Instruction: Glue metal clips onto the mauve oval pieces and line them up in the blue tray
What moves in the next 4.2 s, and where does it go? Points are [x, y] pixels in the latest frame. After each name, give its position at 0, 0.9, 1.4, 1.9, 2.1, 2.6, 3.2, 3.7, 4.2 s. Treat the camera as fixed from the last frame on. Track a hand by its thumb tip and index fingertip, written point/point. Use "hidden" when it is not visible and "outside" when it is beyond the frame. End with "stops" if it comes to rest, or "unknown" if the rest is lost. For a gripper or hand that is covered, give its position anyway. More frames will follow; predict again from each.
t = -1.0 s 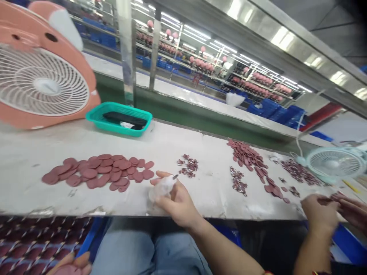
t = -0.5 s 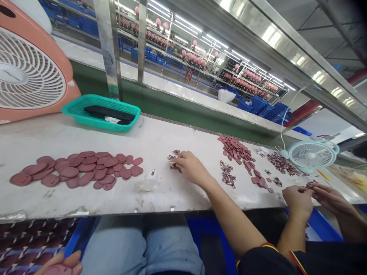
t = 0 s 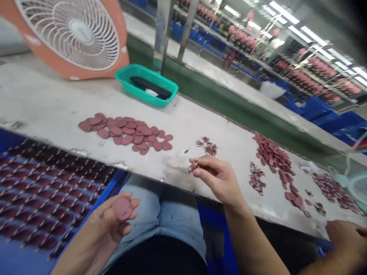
mauve oval piece: hidden [133, 223] [132, 222] [135, 225] [136, 225] [137, 224] [129, 224] [125, 227] [113, 225]
metal clip: [193, 166] [138, 224] [135, 228] [137, 233] [138, 234] [139, 234] [129, 235] [124, 236] [115, 227]
right hand: [191, 169]/[187, 163] [141, 230]/[139, 225] [140, 232]/[136, 230] [142, 235]/[137, 234] [143, 235]/[140, 235] [144, 235]/[141, 237] [134, 237]/[132, 237] [128, 241]/[122, 238] [118, 237]/[106, 225]

